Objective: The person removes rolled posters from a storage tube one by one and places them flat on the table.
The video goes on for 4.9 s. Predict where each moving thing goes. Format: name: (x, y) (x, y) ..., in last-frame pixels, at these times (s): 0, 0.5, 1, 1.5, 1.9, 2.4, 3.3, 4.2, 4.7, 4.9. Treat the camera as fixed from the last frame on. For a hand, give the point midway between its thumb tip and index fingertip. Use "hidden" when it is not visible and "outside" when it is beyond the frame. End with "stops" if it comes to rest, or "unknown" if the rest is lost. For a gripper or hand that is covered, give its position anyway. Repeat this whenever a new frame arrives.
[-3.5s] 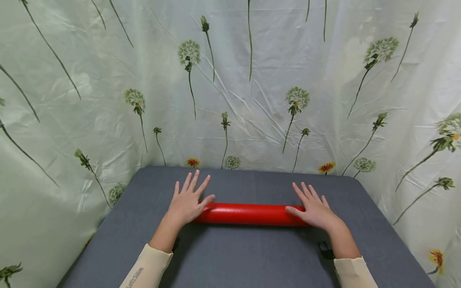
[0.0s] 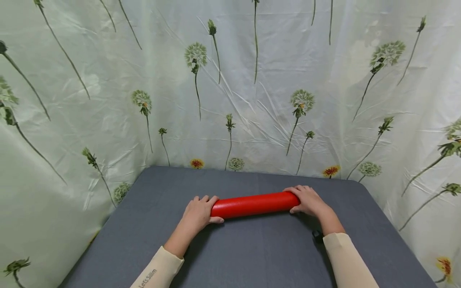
red storage tube: (256, 204) (257, 202) (256, 200) (256, 200) (256, 199) (256, 199) (257, 199) (258, 198) (264, 198) (265, 197)
right hand: (286, 204) (285, 199) (285, 194) (285, 192) (284, 190) (277, 188) (254, 192) (237, 202) (235, 206) (234, 207)

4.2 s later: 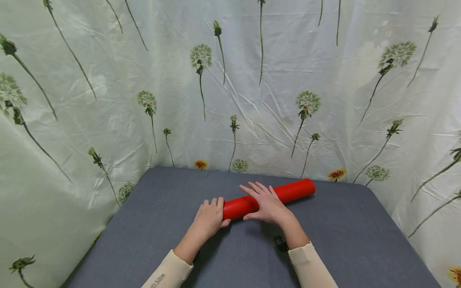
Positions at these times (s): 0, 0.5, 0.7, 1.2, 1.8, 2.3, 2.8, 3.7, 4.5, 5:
red storage tube: (262, 200) (267, 200) (269, 199) (273, 199) (274, 199) (275, 199) (275, 199) stops
left hand: (223, 214) (228, 213) (229, 212) (232, 211) (232, 212) (233, 211) (231, 205) (224, 205) (223, 209) (222, 211)

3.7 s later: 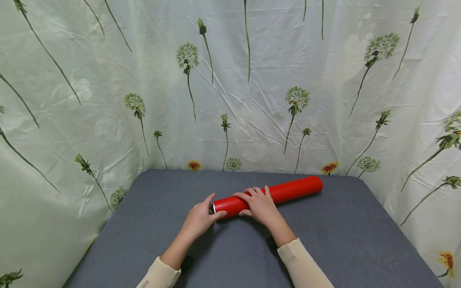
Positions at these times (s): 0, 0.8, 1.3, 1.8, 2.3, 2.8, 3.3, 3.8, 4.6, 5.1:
red storage tube: (269, 196) (271, 196) (272, 196) (274, 196) (274, 196) (275, 196) (276, 196) (277, 196) stops
left hand: (218, 205) (217, 209) (216, 211) (216, 213) (215, 215) (214, 216) stops

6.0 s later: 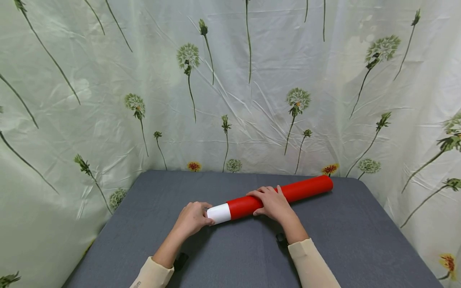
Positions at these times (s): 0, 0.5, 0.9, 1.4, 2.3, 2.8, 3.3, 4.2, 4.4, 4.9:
red storage tube: (282, 196) (283, 196) (284, 196) (284, 196) (287, 195) (289, 195) (290, 195) (293, 194) stops

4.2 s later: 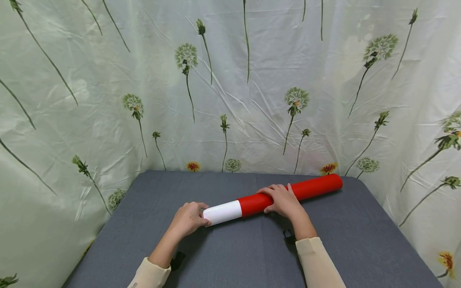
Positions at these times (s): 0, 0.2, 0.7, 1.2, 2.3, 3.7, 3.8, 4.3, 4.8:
red storage tube: (292, 194) (293, 194) (294, 194) (294, 195) (295, 195) (303, 194) stops

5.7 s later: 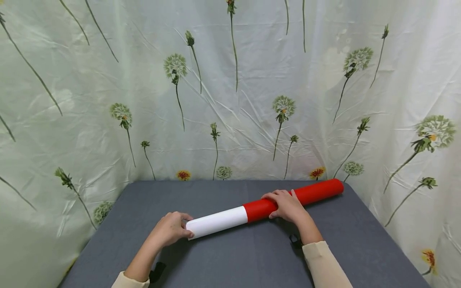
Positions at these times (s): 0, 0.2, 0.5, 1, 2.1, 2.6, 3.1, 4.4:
white rolled poster: (217, 222) (217, 222) (217, 222) (214, 223) (211, 224) (210, 225) (209, 225) (205, 226)
left hand: (191, 231) (190, 231) (188, 232) (183, 233) (178, 235) (174, 236) (172, 236) (163, 237)

